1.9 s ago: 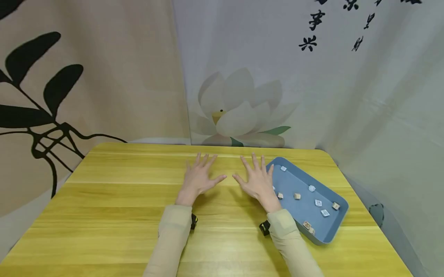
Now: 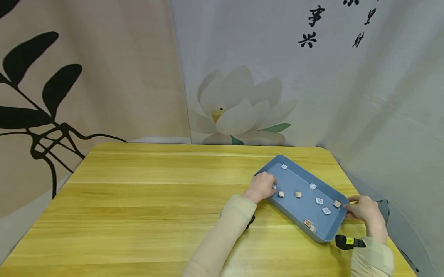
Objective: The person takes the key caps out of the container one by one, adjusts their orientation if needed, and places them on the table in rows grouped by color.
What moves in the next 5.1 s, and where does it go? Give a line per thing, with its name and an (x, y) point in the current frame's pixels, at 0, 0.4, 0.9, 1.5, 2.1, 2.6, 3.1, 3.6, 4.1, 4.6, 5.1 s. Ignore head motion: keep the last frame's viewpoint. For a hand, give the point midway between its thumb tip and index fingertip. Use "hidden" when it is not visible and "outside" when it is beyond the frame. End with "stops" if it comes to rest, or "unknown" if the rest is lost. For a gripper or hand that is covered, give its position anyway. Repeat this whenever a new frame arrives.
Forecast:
white key cap: (275, 187) (274, 189) (272, 188) (264, 182) (254, 179) (248, 177) (235, 175) (213, 176) (209, 184) stops
left hand: (272, 186) (271, 189) (269, 189) (262, 182) (251, 181) (245, 177) (233, 176) (211, 177) (207, 187) (207, 189) (244, 179)
right hand: (342, 203) (342, 203) (338, 200) (337, 200) (334, 197) (330, 197) stops

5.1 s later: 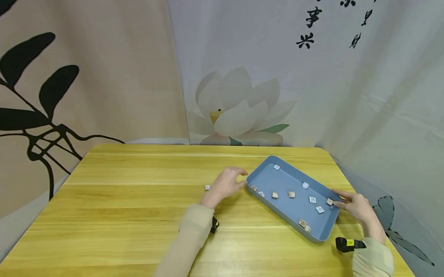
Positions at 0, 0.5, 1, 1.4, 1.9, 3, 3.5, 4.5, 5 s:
white key cap: (261, 193) (261, 193) (261, 193) (263, 192) (264, 188) (255, 183) (245, 180) (199, 183) (199, 186)
left hand: (243, 179) (259, 190) (254, 190) (259, 190) (261, 187) (254, 186) (244, 182) (197, 183) (196, 187)

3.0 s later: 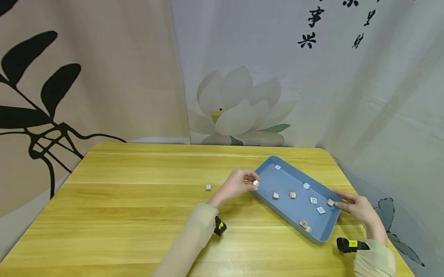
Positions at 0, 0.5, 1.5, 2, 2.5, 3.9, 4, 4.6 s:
white key cap: (256, 183) (246, 180) (199, 182) stops
left hand: (255, 186) (245, 182) (198, 183) (197, 187) (202, 179) (321, 212) (321, 213) (317, 216)

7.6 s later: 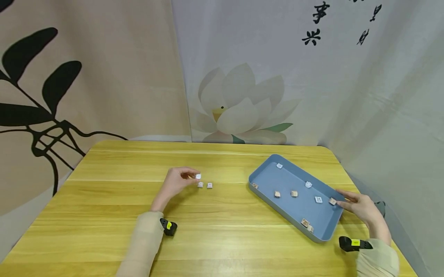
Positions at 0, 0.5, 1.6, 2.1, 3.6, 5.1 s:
white key cap: (198, 176) (191, 181) stops
white key cap: (318, 199) (318, 199) (318, 199) (318, 199) (316, 208) (299, 201)
left hand: (196, 177) (189, 183) (193, 174) (258, 174) (314, 208) (297, 200)

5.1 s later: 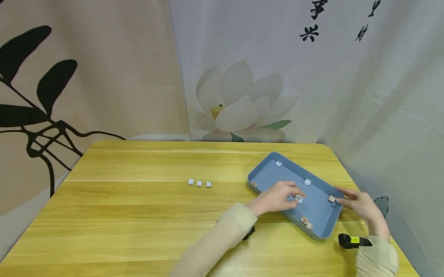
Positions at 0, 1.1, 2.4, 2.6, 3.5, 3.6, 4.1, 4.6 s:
white key cap: (299, 199) (265, 188) (201, 175) (190, 176) (182, 180) stops
left hand: (297, 198) (263, 190) (199, 176) (188, 176) (180, 180) (180, 180) (186, 170) (241, 169)

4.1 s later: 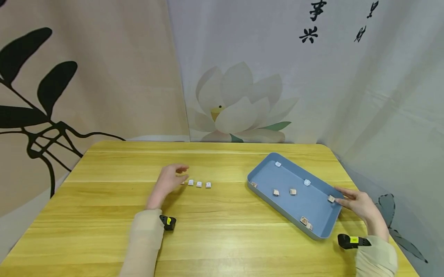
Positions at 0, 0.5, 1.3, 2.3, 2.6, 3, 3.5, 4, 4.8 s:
white key cap: (307, 182) (307, 182) (307, 182) hidden hidden hidden (301, 193) (286, 190) (266, 187)
left hand: (185, 171) (241, 171) (286, 182) (307, 190) (304, 191) (298, 195) (299, 194) (283, 191) (264, 190)

